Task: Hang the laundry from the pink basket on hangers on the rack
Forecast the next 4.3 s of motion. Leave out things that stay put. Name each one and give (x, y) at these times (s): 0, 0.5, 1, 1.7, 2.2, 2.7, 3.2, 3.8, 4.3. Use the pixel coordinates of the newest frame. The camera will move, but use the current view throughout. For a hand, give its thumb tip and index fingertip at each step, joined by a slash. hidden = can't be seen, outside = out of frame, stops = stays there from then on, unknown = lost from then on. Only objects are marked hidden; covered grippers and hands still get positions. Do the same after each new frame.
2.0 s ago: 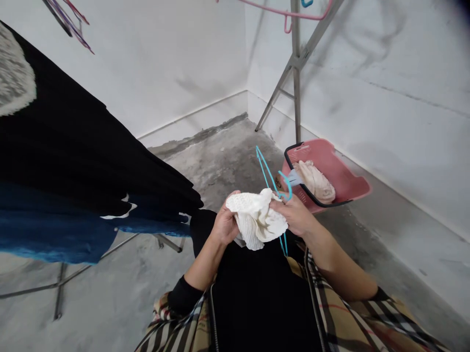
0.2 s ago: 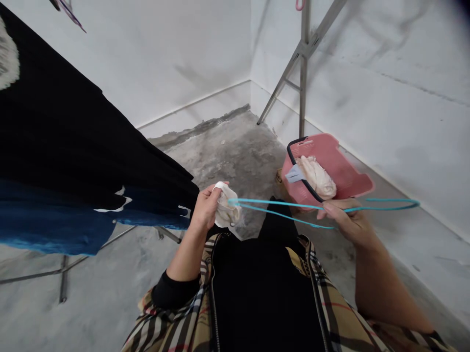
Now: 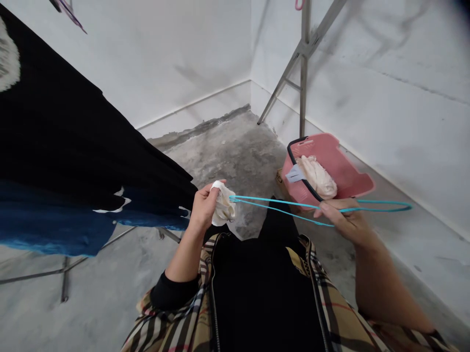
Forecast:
white textured top: (225, 206) (238, 212) (234, 211) (247, 218) (241, 211) (234, 205) (237, 207) (239, 200) (264, 170)
light blue hanger: (317, 209) (300, 204) (283, 209) (266, 202) (260, 182) (234, 175) (235, 184) (232, 178) (194, 54)
left hand: (221, 185)/(225, 182) (219, 188)/(224, 182) (222, 189)/(227, 183) (247, 205)/(252, 195) (241, 190)/(248, 179) (210, 187)/(212, 179) (204, 199)/(207, 193) (202, 189)/(207, 183) (188, 194)/(159, 177)
right hand: (318, 205)/(316, 219) (305, 202)/(300, 212) (293, 207)/(294, 219) (270, 198)/(272, 210) (247, 206)/(253, 204) (284, 186)/(279, 185) (302, 172)/(301, 169) (300, 182)/(295, 178) (354, 91)/(329, 115)

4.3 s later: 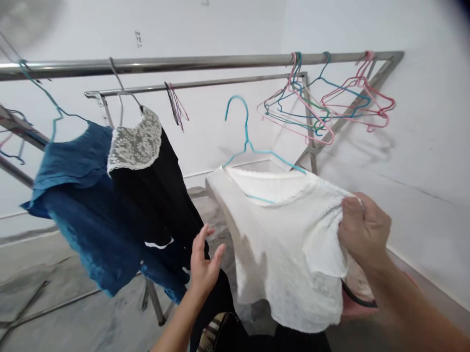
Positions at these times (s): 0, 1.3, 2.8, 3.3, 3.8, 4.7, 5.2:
white textured top: (283, 240) (192, 200) stops
light blue hanger: (253, 161) (167, 107) hidden hidden hidden hidden hidden
pink hanger: (295, 119) hidden (274, 283) (291, 283) (292, 269) (278, 302) (286, 341)
cream lace top: (358, 284) (358, 284) (358, 284) (358, 284) (343, 279) (330, 275) (313, 311)
left hand: (220, 244)/(206, 223) (230, 264)/(231, 255) (285, 284)/(288, 286) (291, 282)/(296, 287) (289, 271)/(293, 274) (296, 311)/(299, 316) (264, 288)/(262, 285)

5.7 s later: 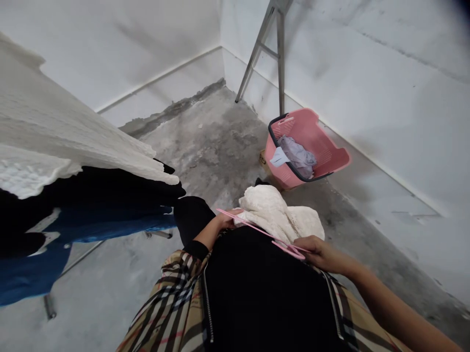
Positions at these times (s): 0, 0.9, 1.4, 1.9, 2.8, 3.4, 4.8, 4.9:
pink hanger: (270, 237) (294, 196) (226, 210) (380, 65) (317, 142) (313, 218) (235, 203) (231, 204)
cream lace top: (278, 215) (264, 219) (266, 232) (262, 198) (257, 193) (244, 204) (248, 212) (249, 213)
right hand: (295, 250)/(298, 265) (301, 198)/(294, 199) (225, 221)/(229, 217) (322, 115)/(342, 124) (291, 190)/(305, 188) (320, 216)/(311, 223) (259, 201)/(268, 212) (259, 200)/(262, 209)

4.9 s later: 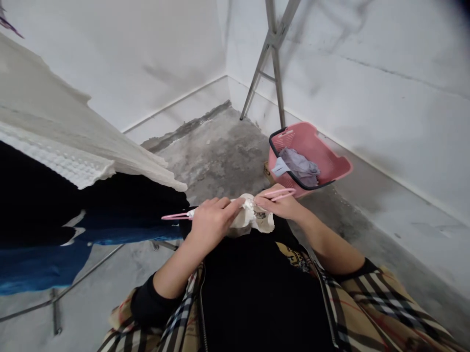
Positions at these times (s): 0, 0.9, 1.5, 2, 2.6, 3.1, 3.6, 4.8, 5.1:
pink hanger: (231, 205) (224, 198) (214, 195) (205, 202) (202, 207) (204, 208) (211, 206) (228, 189) (246, 176)
cream lace top: (248, 215) (230, 214) (231, 212) (228, 212) (228, 214) (230, 212) (234, 210) (237, 207) (242, 202)
left hand: (238, 210)/(242, 199) (205, 205)/(207, 195) (185, 209)/(185, 201) (177, 217)/(177, 212) (176, 221)/(177, 217) (178, 222)/(179, 220) (183, 222)/(185, 219) (197, 199)/(199, 193) (167, 191)/(169, 188)
right hand: (255, 201)/(260, 210) (256, 215)/(265, 195) (278, 192)/(275, 186) (282, 185)/(280, 180) (283, 185)/(279, 180) (283, 183)/(279, 180) (292, 177)/(289, 173) (277, 187)/(269, 183) (304, 178)/(294, 174)

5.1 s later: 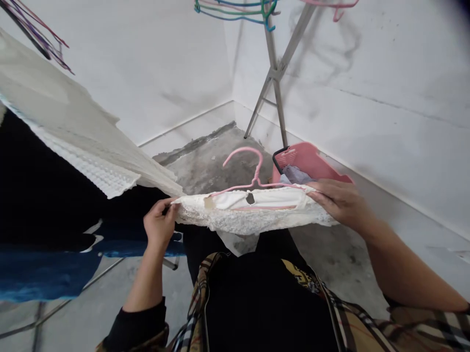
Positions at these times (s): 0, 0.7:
pink hanger: (253, 191) (241, 167)
left hand: (179, 203)/(180, 200) (176, 193)/(163, 185)
right hand: (308, 193)/(299, 190) (320, 181)/(317, 180)

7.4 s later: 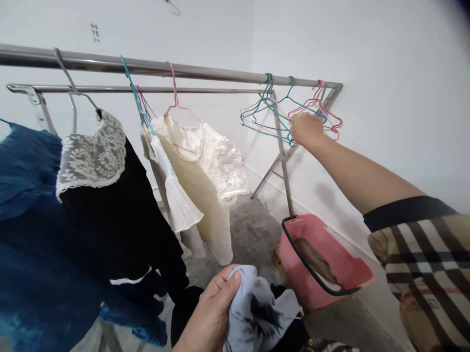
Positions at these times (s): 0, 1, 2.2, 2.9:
lavender-gray garment: (257, 311) (261, 286) (285, 282) (289, 275)
green hanger: (269, 114) hidden (310, 289) (305, 243)
left hand: (246, 269)/(251, 274) (243, 241)/(245, 243) (283, 260)/(284, 261) (274, 257)/(278, 244)

